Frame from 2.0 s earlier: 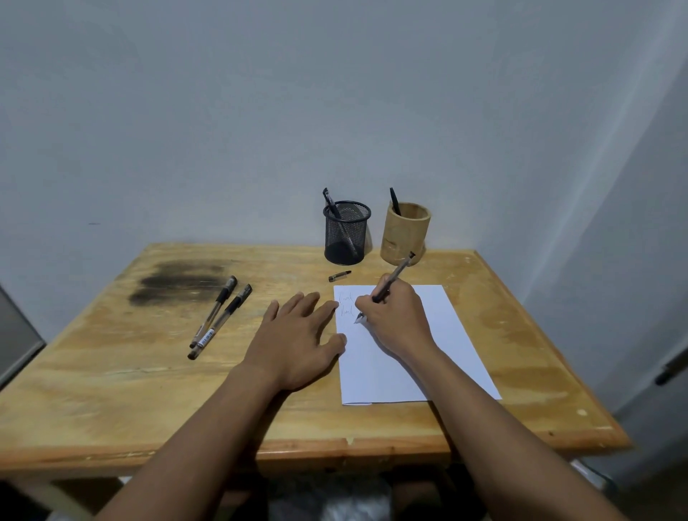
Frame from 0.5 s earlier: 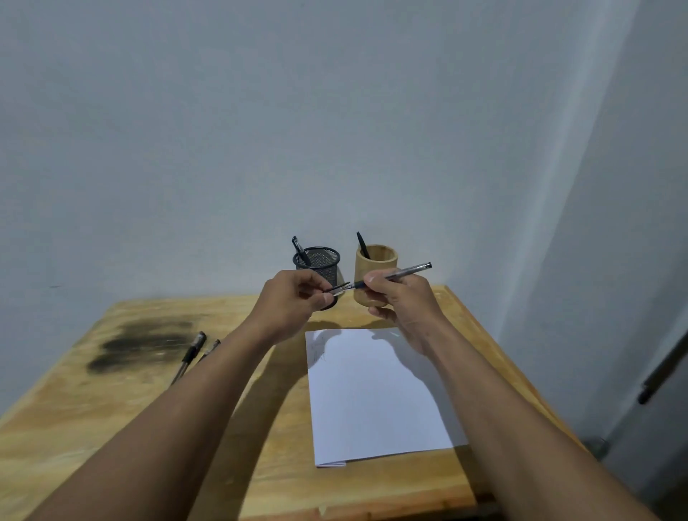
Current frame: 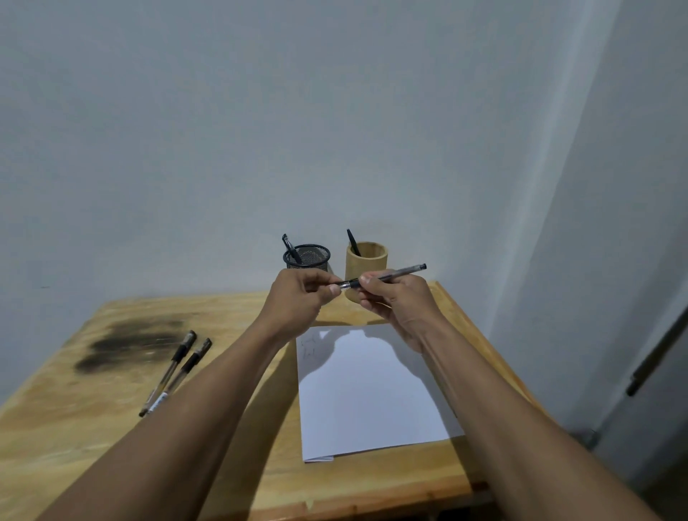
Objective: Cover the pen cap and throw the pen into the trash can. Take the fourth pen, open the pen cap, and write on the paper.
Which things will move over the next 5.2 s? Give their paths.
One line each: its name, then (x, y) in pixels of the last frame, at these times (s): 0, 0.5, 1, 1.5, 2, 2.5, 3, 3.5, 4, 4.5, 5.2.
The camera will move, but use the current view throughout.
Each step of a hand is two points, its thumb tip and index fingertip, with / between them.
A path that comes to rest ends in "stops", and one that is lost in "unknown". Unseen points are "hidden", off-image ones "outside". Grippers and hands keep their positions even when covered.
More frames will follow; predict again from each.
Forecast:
black gel pen: (382, 276) (388, 278) (398, 290) (566, 334) (566, 474) (547, 511) hidden hidden hidden hidden hidden
pen cap with black clip: (342, 285) (351, 283) (365, 289) (530, 316) (542, 452) hidden hidden hidden hidden hidden hidden
pen cap with black clip: (204, 347) (204, 347) (204, 347) (204, 347) (204, 347) (204, 347) (204, 347) (204, 347) (204, 347) (204, 347) (231, 325)
left hand: (338, 286)/(342, 286) (346, 285)/(348, 286) (357, 288)/(360, 288) (490, 332)/(465, 322) (505, 359)/(473, 322) (507, 357)/(475, 322) (510, 358)/(476, 322) (487, 325)/(460, 300) (281, 291)/(269, 281) (176, 364)/(163, 349) (153, 394)/(149, 386)
right hand: (359, 279)/(358, 281) (367, 280)/(367, 281) (392, 289)/(390, 289) (569, 337)/(562, 337) (564, 478)/(560, 475) (544, 513)/(539, 508) (548, 480)/(551, 476) (534, 334)/(536, 326) (358, 281)/(364, 284) (215, 348)/(208, 332) (211, 358)/(208, 368)

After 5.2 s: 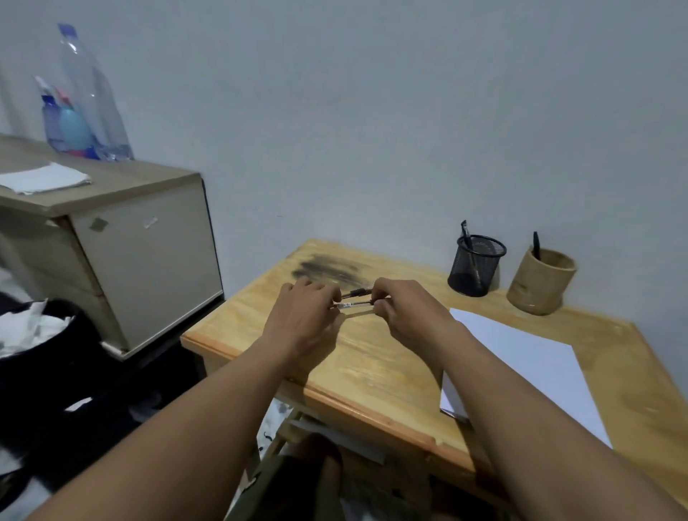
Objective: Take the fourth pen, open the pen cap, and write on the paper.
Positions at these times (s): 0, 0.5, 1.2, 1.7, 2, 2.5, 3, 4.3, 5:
black gel pen with white label: (358, 304) (447, 245) (512, 264) (500, 273) (521, 276) (511, 308) (502, 318) (505, 325) (532, 302)
pen cap with black clip: (401, 282) (425, 273) (465, 267) (455, 276) (439, 276) (456, 302) (449, 304) stops
left hand: (341, 307)/(339, 301) (416, 259)/(414, 254) (460, 266)/(463, 268) (449, 273)/(453, 282) (434, 279)/(438, 278) (454, 299)/(455, 292) (448, 336)/(448, 324) (446, 346)/(449, 325) (444, 302)/(444, 304)
right hand: (382, 300)/(378, 307) (436, 254)/(433, 253) (486, 262)/(483, 266) (483, 271)/(478, 275) (495, 275)/(492, 282) (491, 305)/(483, 311) (475, 318)/(474, 324) (474, 326)/(481, 333) (503, 303)/(498, 310)

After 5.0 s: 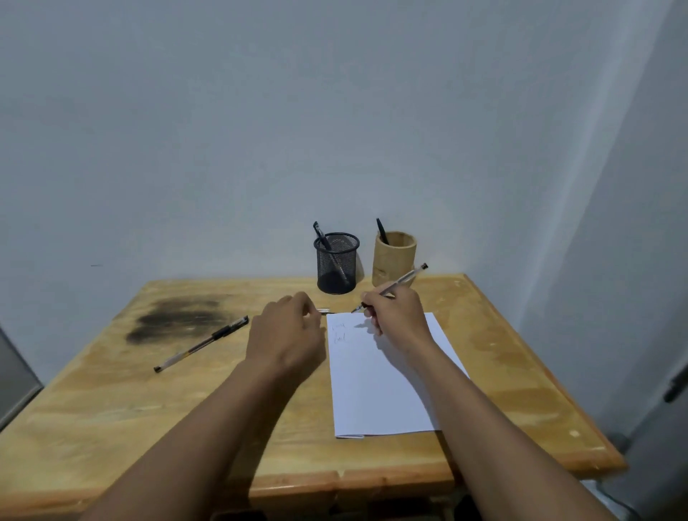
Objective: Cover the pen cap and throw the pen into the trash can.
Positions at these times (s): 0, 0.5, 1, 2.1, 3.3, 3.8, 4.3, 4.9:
black gel pen with white label: (389, 288) (394, 280) (388, 272) (377, 275) (595, 406) (584, 497) hidden hidden
pen cap with black clip: (324, 312) (335, 292) (349, 281) (342, 278) (559, 390) hidden hidden hidden
left hand: (315, 313)/(317, 315) (323, 295)/(330, 295) (344, 280)/(348, 283) (334, 278)/(340, 280) (525, 350)/(506, 318) (528, 355)/(492, 329) (531, 357)/(495, 331) (498, 305)/(473, 289)
right hand: (367, 296)/(365, 303) (373, 279)/(370, 283) (366, 269)/(366, 272) (389, 272)/(393, 269) (595, 407)/(589, 403) (576, 497)/(561, 488) (573, 486)/(573, 480) (549, 315)/(551, 295)

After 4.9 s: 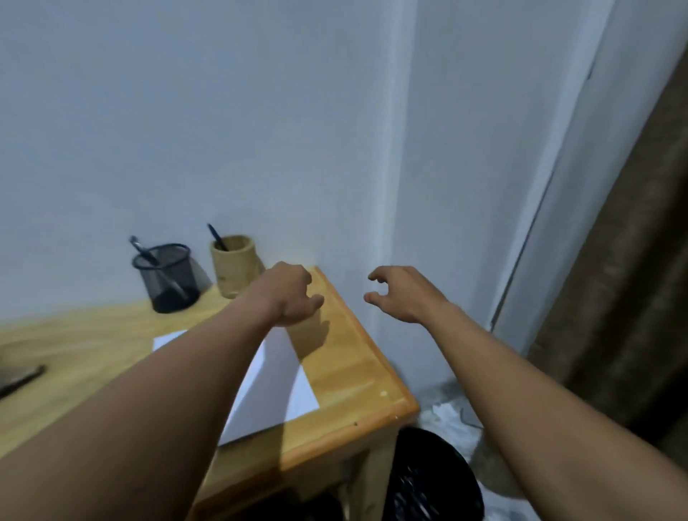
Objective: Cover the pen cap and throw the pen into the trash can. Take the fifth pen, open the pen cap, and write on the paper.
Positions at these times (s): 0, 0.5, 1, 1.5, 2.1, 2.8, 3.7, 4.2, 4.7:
black gel pen: (9, 389) (9, 389) (9, 389) (1, 364) (140, 272) (175, 280) (221, 306) (217, 308) (215, 332)
pen cap with black clip: (34, 374) (34, 374) (34, 374) (58, 343) (88, 304) (117, 309) (150, 330) (130, 334) (130, 334)
left hand: (321, 294)/(305, 282) (75, 308)/(61, 291) outside outside (54, 309)/(60, 316) (96, 308)/(107, 313) (139, 332)/(142, 324) (131, 380)/(136, 364) (149, 399)/(151, 359)
right hand: (366, 294)/(371, 276) (158, 295)/(177, 291) outside outside (86, 280)/(84, 290) (128, 287)/(125, 296) (179, 309)/(179, 318) (165, 325)/(163, 333) (162, 356)/(175, 356)

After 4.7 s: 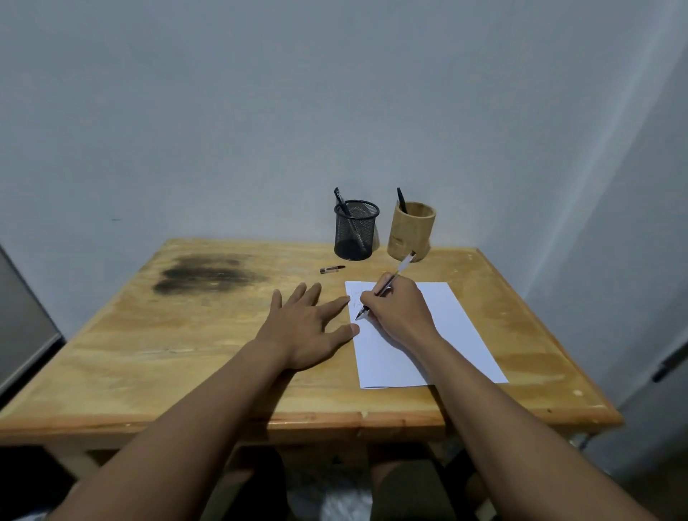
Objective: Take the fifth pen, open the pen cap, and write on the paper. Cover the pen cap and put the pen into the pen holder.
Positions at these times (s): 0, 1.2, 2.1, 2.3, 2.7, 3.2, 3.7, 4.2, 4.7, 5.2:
black gel pen: (386, 286) (396, 282) (405, 261) (403, 259) (404, 244) (398, 239) (396, 229) (388, 224) (374, 179) (352, 218)
pen cap with black clip: (332, 269) (332, 269) (332, 269) (335, 267) (344, 253) (360, 244) (362, 231) (359, 203) (376, 152) (341, 193)
left hand: (356, 325)/(348, 293) (356, 325)/(347, 293) (333, 280)/(329, 279) (328, 269)/(323, 265) (332, 256)/(335, 254) (352, 244)/(358, 238) (349, 232)/(356, 228) (349, 203)/(352, 191) (364, 241)/(342, 220) (363, 243)/(339, 221)
right hand: (362, 293)/(370, 296) (373, 291)/(382, 300) (385, 265)/(383, 273) (385, 260)/(379, 269) (379, 243)/(379, 245) (377, 234)/(378, 238) (391, 219)/(389, 223) (387, 222)/(382, 223) (375, 178)/(376, 175) (362, 186)/(365, 190)

